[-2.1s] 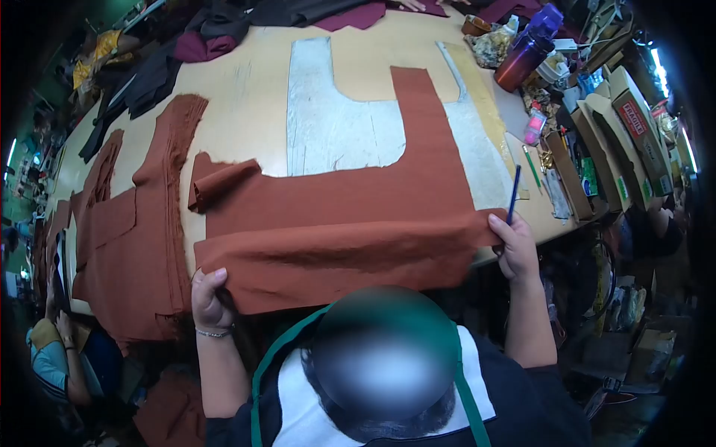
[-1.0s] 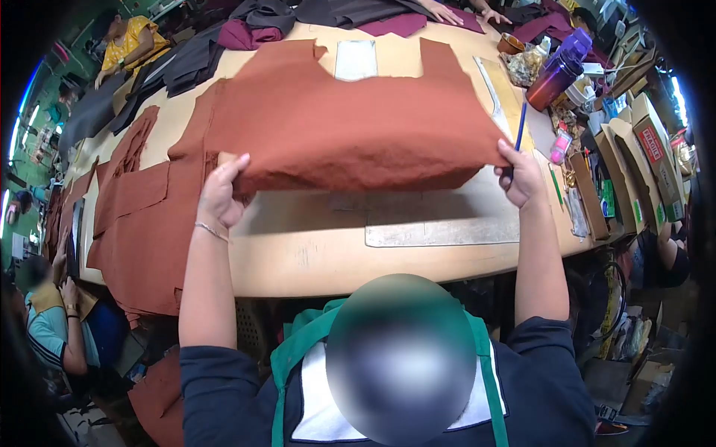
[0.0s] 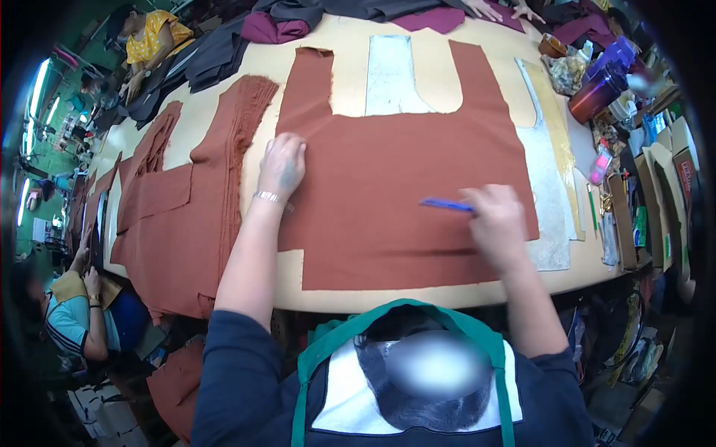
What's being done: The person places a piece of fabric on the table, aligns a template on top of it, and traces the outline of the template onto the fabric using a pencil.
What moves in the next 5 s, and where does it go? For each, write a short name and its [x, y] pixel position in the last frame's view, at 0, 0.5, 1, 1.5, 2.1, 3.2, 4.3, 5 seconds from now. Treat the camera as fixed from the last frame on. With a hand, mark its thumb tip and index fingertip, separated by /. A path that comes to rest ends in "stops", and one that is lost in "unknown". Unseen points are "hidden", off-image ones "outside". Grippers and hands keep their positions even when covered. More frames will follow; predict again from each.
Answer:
rust-brown fabric piece: [397, 190] [401, 183] [408, 188] [406, 191] [406, 191] [410, 185] [444, 187] [405, 112]
grey template with yellow tape: [543, 190] [543, 190] [543, 190] [543, 190] [537, 187] [599, 151] [629, 208] [626, 208]
blue pencil: [450, 205] [418, 217] [418, 222] [419, 218] [559, 173] hidden hidden hidden
left hand: [300, 147]/[302, 142] [322, 73]/[326, 62] [330, 38]/[310, 27] [317, 77]/[303, 67] [342, 158]/[321, 132] [352, 204]/[315, 165] [493, 107]/[481, 80] [429, 259]/[414, 206]
right hand: [478, 209]/[470, 197] [442, 212]/[430, 188] [441, 212]/[430, 191] [442, 212]/[430, 190] [553, 188]/[557, 188] [688, 182]/[686, 172] [664, 340]/[672, 332] [672, 339]/[676, 334]

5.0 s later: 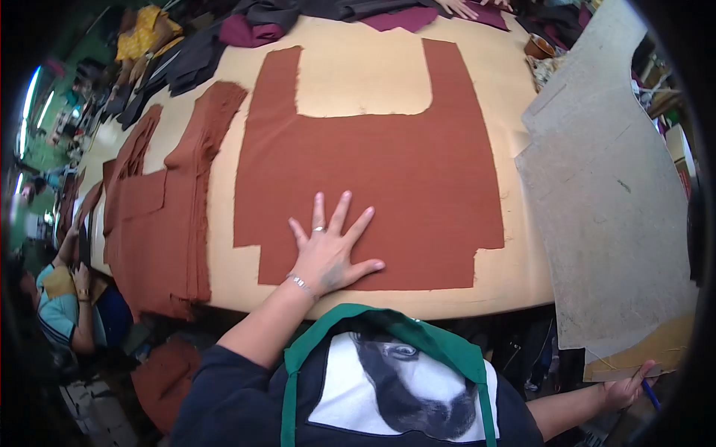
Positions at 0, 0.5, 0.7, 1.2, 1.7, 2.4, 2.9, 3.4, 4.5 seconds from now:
grey template with yellow tape: [610, 218] [618, 204] [617, 208] [380, 221] [360, 189] [364, 197] stops
blue pencil: hidden hidden hidden [605, 283] [496, 157] [485, 153] [484, 158] [486, 158] [500, 157]

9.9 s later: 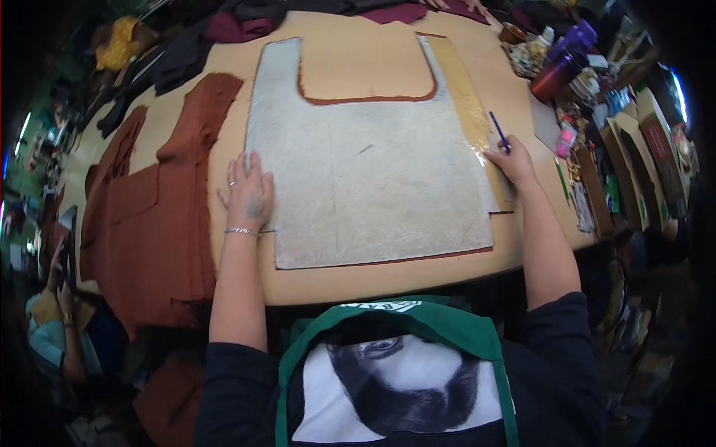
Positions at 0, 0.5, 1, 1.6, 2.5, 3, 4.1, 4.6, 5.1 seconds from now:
grey template with yellow tape: [375, 171] [368, 177] [370, 180] [399, 177] [394, 184] [394, 180] [371, 187] stops
blue pencil: [500, 132] [499, 131] [488, 97] [481, 89] [473, 91] [472, 89] [472, 88] [476, 92] [291, 115]
left hand: [270, 177]/[252, 156] [276, 177]/[253, 154] [288, 153]/[275, 130] [428, 82]/[425, 70] [429, 82]/[427, 68] [423, 29]/[412, 25] [405, 17]/[402, 14] [269, 74]/[261, 64] [269, 66]/[263, 61]
right hand: [485, 153]/[501, 149] [487, 153]/[501, 149] [484, 113]/[492, 115] [479, 103]/[484, 106] [471, 104]/[480, 102] [469, 101]/[481, 100] [471, 103]/[482, 102] [467, 103]/[481, 105] [309, 119]/[309, 102]

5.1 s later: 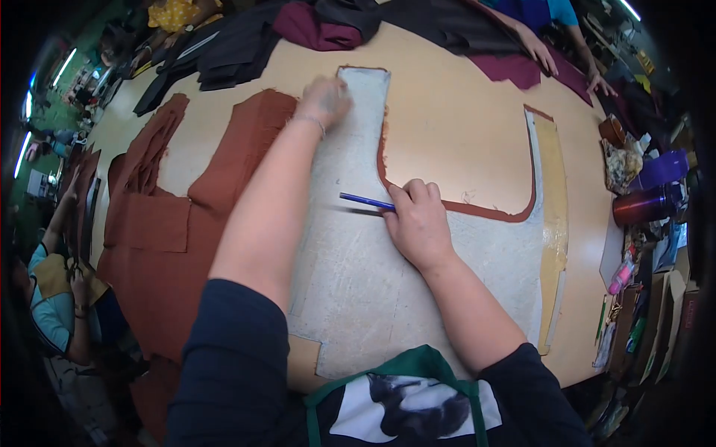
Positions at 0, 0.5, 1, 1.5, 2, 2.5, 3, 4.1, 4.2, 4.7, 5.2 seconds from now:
blue pencil: [368, 201] [367, 200] [366, 200] [365, 201] [367, 202] [485, 218] [532, 344] [531, 382] [528, 384] [443, 410] [403, 404]
left hand: [348, 101]/[341, 88] [379, 69]/[377, 68] [381, 66]/[379, 65] [331, 54]/[327, 50] [319, 310]/[317, 295] [291, 325]/[290, 306] [286, 328]/[284, 318] [394, 391]/[403, 378] [397, 392]/[408, 382] [386, 371]/[390, 349] [380, 361]/[383, 328]
right hand: [390, 214]/[395, 192] [394, 210]/[401, 202] [398, 208]/[402, 202] [394, 212]/[399, 199] [386, 211]/[390, 193] [456, 227]/[456, 221] [535, 337]/[515, 339] [529, 372]/[522, 375] [524, 375]/[519, 378] [415, 408]/[423, 402] [372, 399]/[379, 394]

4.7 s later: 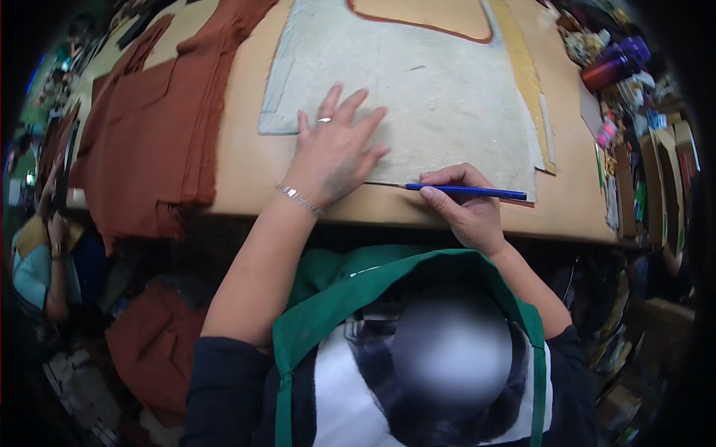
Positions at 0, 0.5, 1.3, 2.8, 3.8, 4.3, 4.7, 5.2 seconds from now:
blue pencil: [464, 190] [409, 183] [584, 212] [591, 204] [571, 195] [575, 182] [579, 175] [593, 180]
left hand: [379, 149]/[378, 113] [369, 151]/[367, 109] [384, 180]/[374, 109] [393, 169]/[393, 108] unknown
right hand: [426, 193]/[434, 184] [367, 188]/[375, 179] [562, 202]/[569, 203] [573, 193]/[579, 194] [550, 175]/[553, 180] [554, 170]/[556, 172] [561, 169]/[563, 170] [574, 173]/[577, 175]

